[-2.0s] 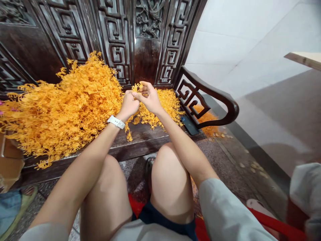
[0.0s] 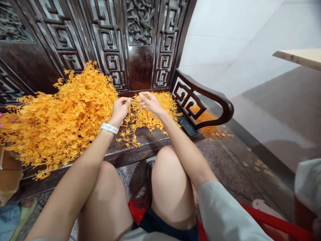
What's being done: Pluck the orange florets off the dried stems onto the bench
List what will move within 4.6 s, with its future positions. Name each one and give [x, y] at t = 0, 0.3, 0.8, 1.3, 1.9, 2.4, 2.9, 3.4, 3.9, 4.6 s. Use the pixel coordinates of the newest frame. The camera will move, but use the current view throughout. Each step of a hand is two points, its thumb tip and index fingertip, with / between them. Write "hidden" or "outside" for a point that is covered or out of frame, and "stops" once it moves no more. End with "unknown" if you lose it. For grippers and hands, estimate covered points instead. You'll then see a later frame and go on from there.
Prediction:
branching stem with orange florets: [130, 114] [130, 118] [128, 116] [136, 107] [147, 104] [140, 109] [141, 109] [135, 116] [136, 114] [139, 119]
left hand: [131, 99]/[132, 101] [135, 105]/[135, 106] [128, 95]/[128, 96] [134, 88]/[132, 89] [151, 102]/[147, 98] [142, 101]/[141, 105] [150, 104]/[143, 103] [141, 89]/[136, 102] [140, 90]/[133, 102] [146, 115]/[141, 116]
right hand: [139, 93]/[140, 95] [144, 88]/[147, 92] [149, 88]/[146, 93] [137, 99]/[141, 101] [145, 92]/[149, 95] [149, 86]/[143, 95] [146, 89]/[147, 101] [137, 89]/[137, 101] [156, 73]/[150, 89] [137, 88]/[145, 99]

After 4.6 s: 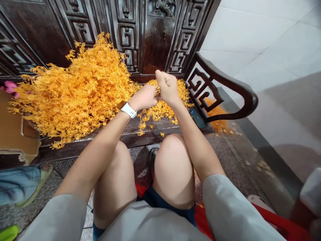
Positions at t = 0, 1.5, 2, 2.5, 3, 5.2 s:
branching stem with orange florets: [152, 104] [136, 88] [129, 69] [123, 66] [124, 73] [165, 91]
left hand: [158, 101]/[154, 101] [136, 64]/[133, 78] [108, 44]/[116, 61] [102, 51]/[108, 67] [104, 59]/[105, 69] [176, 67]/[167, 79]
right hand: [155, 67]/[161, 82] [162, 118]/[160, 116] [156, 105]/[154, 103] [157, 104]/[161, 100] [177, 105]/[178, 101] [180, 71]/[174, 77]

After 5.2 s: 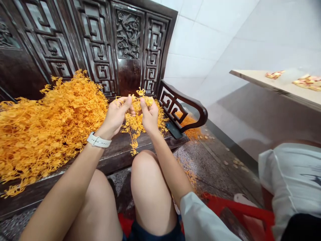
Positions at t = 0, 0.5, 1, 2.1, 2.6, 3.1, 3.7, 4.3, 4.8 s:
branching stem with orange florets: [133, 112] [137, 115] [127, 123] [124, 120] [124, 116] [128, 128] [119, 143] [118, 139] [119, 133]
left hand: [136, 95]/[134, 103] [144, 107]/[139, 114] [140, 118]/[132, 123] [134, 112]/[124, 118] [134, 109]/[129, 111] [136, 124]/[131, 123] [129, 122]/[122, 124] [120, 115]/[118, 117] [122, 113]/[122, 115]
right hand: [142, 97]/[140, 101] [153, 97]/[144, 102] [148, 100]/[145, 111] [147, 99]/[148, 104] [128, 93]/[131, 103] [127, 112]/[134, 120] [123, 103]/[128, 111] [130, 128]/[137, 125] [137, 113]/[135, 114]

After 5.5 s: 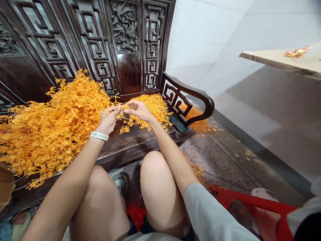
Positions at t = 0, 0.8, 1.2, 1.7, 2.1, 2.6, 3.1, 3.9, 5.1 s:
branching stem with orange florets: [122, 112] [125, 116] [118, 115] [120, 111] [123, 110] [127, 105] [110, 107] [118, 104] [129, 106]
left hand: [123, 104]/[121, 109] [126, 103]/[125, 107] [119, 101]/[118, 106] [121, 99]/[120, 102] [122, 100]/[121, 102] [126, 103]/[124, 105] [105, 96]/[104, 103] [111, 92]/[111, 99] [130, 102]/[127, 104]
right hand: [124, 108]/[126, 107] [139, 112]/[143, 113] [138, 104]/[137, 107] [122, 113]/[124, 112] [124, 112]/[126, 110] [128, 102]/[129, 108] [133, 131]/[131, 134] [124, 113]/[125, 109] [126, 105]/[129, 108]

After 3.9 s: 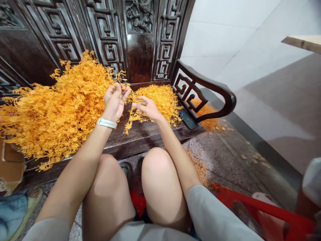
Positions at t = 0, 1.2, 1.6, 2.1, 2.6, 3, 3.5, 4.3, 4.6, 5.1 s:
branching stem with orange florets: [128, 94] [139, 97] [144, 99] [129, 95] [124, 91] [137, 90] [139, 92] [127, 88] [123, 89] [132, 94]
left hand: [122, 79]/[120, 88] [141, 93]/[138, 95] [144, 96]/[140, 100] [131, 86]/[128, 93] [118, 88]/[115, 90] [142, 98]/[132, 97] [147, 98]/[137, 100] [135, 91]/[122, 95] [127, 90]/[118, 90] [137, 94]/[130, 93]
right hand: [133, 105]/[135, 100] [137, 96]/[140, 99] [144, 92]/[147, 100] [155, 106]/[155, 111] [154, 76]/[151, 82] [159, 81]/[151, 85] [161, 85]/[152, 90] [152, 110]/[157, 116] [153, 97]/[155, 103] [147, 93]/[144, 98]

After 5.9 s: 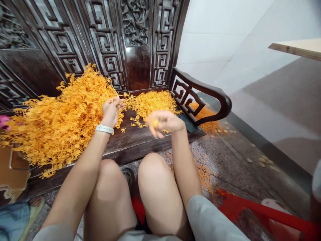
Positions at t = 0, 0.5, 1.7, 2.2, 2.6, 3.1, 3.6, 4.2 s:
branching stem with orange florets: [122, 100] [130, 97] [136, 107] [139, 113] [125, 109] [134, 103] [127, 108] [126, 111]
left hand: [120, 96]/[117, 99] [132, 98]/[131, 99] [143, 109]/[139, 114] [141, 107]/[140, 109] [126, 102]/[127, 103] [137, 102]/[136, 104] [131, 103]/[129, 107] [129, 105]/[127, 109]
right hand: [156, 117]/[149, 119] [135, 110]/[134, 112] [142, 105]/[143, 108] [138, 113]/[141, 116] [148, 162]/[145, 162] [140, 104]/[143, 106] [154, 173]/[145, 170] [150, 97]/[146, 102]

